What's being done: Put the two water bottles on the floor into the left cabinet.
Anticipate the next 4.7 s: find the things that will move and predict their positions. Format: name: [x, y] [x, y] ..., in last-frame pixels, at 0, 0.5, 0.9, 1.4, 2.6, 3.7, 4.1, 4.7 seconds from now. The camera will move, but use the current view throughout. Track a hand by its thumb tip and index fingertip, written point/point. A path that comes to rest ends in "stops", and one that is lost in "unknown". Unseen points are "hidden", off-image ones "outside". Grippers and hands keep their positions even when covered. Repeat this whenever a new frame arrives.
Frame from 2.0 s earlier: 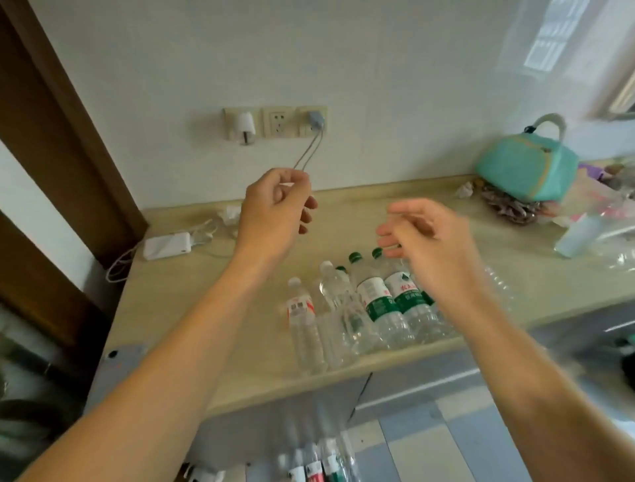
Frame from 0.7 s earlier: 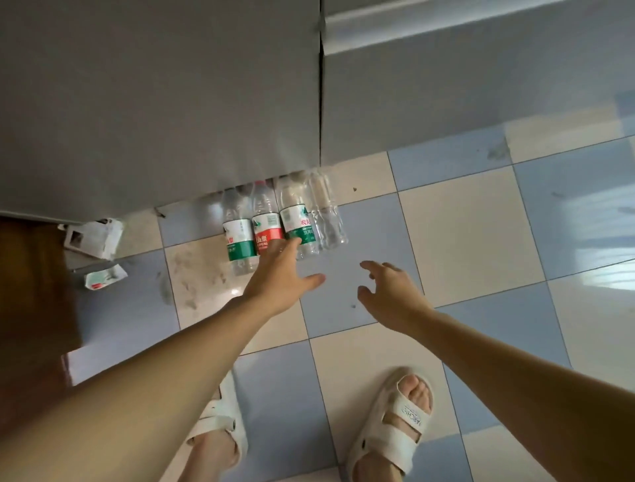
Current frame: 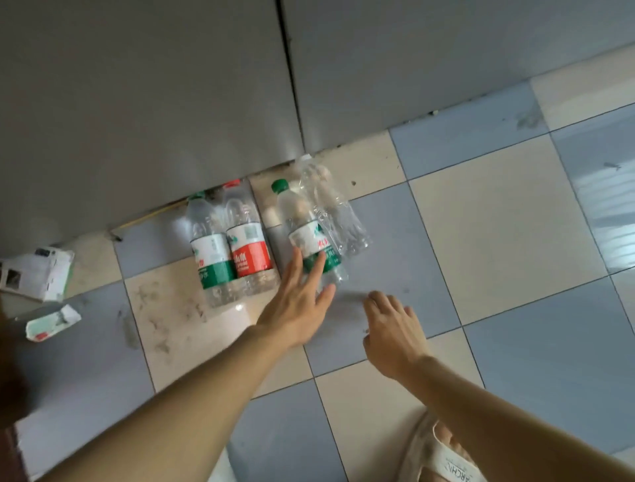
green-label water bottle: [309, 235] [317, 238] [335, 283] [350, 303] [355, 240] hidden hidden hidden
clear white-capped bottle: [334, 207] [351, 198] [371, 273] [385, 312] [417, 231] hidden hidden hidden
left hand: [332, 278]/[321, 246] [332, 236]/[290, 214] [346, 295]/[319, 251] [368, 288]/[349, 258] [367, 267]/[352, 218] unknown
right hand: [369, 330]/[363, 298] [355, 237]/[365, 198] [361, 320]/[378, 283] [368, 288]/[394, 271] [397, 253]/[419, 215] unknown

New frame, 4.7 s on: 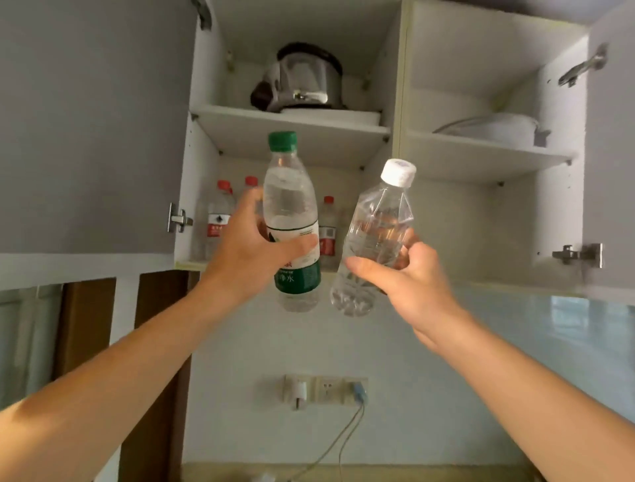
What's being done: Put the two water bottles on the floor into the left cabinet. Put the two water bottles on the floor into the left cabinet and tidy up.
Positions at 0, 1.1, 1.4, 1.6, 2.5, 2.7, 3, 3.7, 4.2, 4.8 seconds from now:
clear white-capped bottle: [373, 241] [331, 226] [329, 228] [328, 226] hidden hidden hidden hidden hidden hidden
left hand: [314, 240]/[287, 200] [313, 221]/[297, 204] [313, 222]/[298, 207] [315, 220]/[296, 208] outside outside outside outside outside outside
right hand: [347, 264]/[365, 241] [320, 238]/[325, 227] [318, 238]/[324, 227] [316, 242]/[324, 227] outside outside outside outside outside outside

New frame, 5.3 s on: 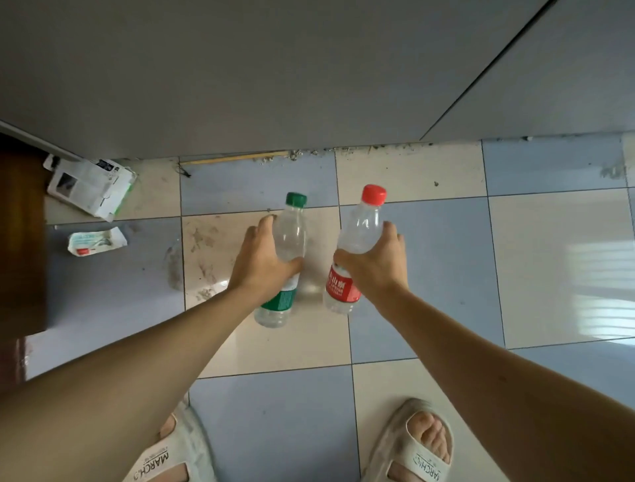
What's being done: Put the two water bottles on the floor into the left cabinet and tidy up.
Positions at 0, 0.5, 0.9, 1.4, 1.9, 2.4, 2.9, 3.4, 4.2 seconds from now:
green-label water bottle: [284, 261] [276, 224] [276, 219] [258, 212] hidden hidden hidden hidden hidden
red-label water bottle: [354, 250] [364, 224] [363, 226] [367, 230] hidden hidden hidden hidden hidden
left hand: [304, 257]/[279, 219] [297, 238]/[264, 202] [305, 240]/[279, 216] [308, 243]/[274, 225] unknown
right hand: [337, 257]/[368, 226] [339, 239]/[368, 205] [342, 250]/[367, 206] [324, 262]/[351, 224] unknown

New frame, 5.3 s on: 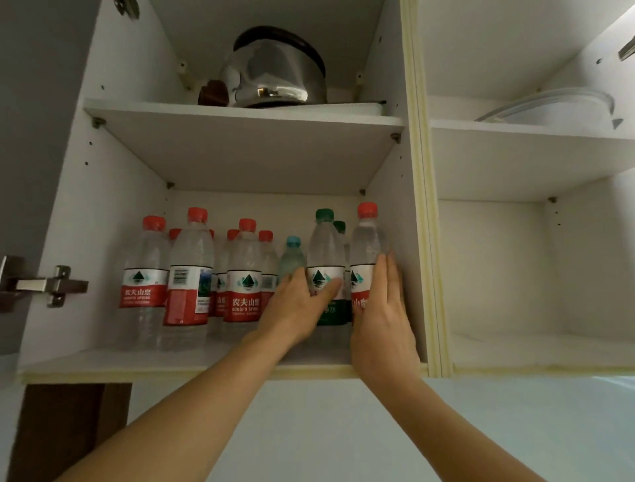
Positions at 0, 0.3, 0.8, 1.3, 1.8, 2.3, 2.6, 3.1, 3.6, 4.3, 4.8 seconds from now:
red-label water bottle: [146, 282] [146, 282] [141, 285] [139, 285] [136, 288] [133, 287] [135, 279] stops
red-label water bottle: [190, 279] [190, 279] [184, 280] [178, 282] stops
red-label water bottle: [244, 282] [244, 282] [244, 282] [244, 282] [244, 282] [244, 282] [244, 282] [231, 281] [203, 281] [179, 268] [179, 268]
left hand: [340, 277]/[321, 273] [230, 242]/[223, 231] [160, 267]/[151, 199] [156, 287]/[171, 233] [155, 286]/[158, 244] [152, 280]/[155, 236] [159, 247]/[154, 229] [194, 296]/[173, 234] [191, 297]/[175, 241] [264, 259]/[248, 222] [339, 305]/[308, 234]
right hand: [359, 313]/[386, 249] [329, 323]/[327, 276] [176, 290]/[205, 232] [173, 298]/[201, 230] [162, 297]/[192, 234] [161, 298]/[189, 236] [188, 253]/[192, 250] [223, 300]/[243, 269] [204, 300]/[227, 266] [319, 276]/[322, 227] [347, 313]/[382, 255]

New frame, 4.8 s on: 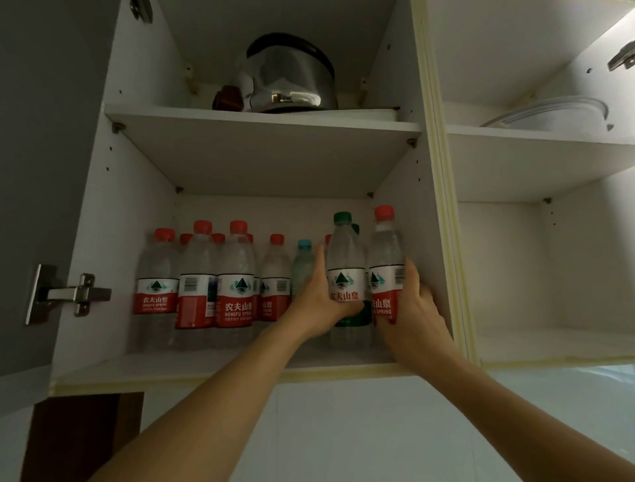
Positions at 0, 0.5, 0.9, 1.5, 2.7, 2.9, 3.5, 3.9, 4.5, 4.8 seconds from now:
green-label water bottle: [357, 238] [357, 238] [357, 238] [357, 238] [357, 238] [357, 238] [357, 288] [351, 289] [343, 289] [342, 289]
clear white-capped bottle: [376, 246] [376, 246] [376, 246] [376, 246] [384, 274] [384, 278] [384, 280] [384, 280] [373, 285] [373, 284]
green-label water bottle: [347, 281] [320, 283] [285, 284] [275, 285] [276, 298] stops
red-label water bottle: [388, 278] [361, 280] [317, 282] [308, 283] [308, 294] stops
left hand: [366, 306]/[331, 237] [329, 313]/[306, 230] [300, 316]/[271, 237] [290, 331]/[287, 250] [304, 294]/[289, 230] [340, 257]/[321, 205] [362, 226]/[360, 214] [353, 226]/[351, 226] [352, 224]/[341, 232] [350, 225]/[343, 227]
right hand: [373, 313]/[405, 256] [343, 314]/[378, 248] [300, 325]/[337, 241] [296, 326]/[326, 250] [361, 302]/[369, 256] [365, 318]/[380, 261] [365, 322]/[380, 264] [366, 331]/[380, 269] [361, 346]/[368, 278] [360, 345]/[364, 284]

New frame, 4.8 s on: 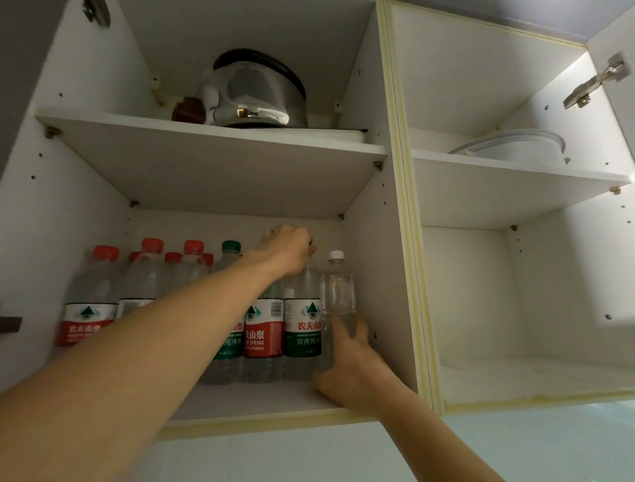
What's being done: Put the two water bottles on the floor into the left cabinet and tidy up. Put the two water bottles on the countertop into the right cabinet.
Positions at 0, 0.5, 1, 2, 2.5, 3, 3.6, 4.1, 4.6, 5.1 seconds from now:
left hand: [314, 247]/[307, 249] [311, 273]/[313, 261] outside unknown
right hand: [316, 381]/[325, 312] [337, 352]/[332, 331] outside unknown

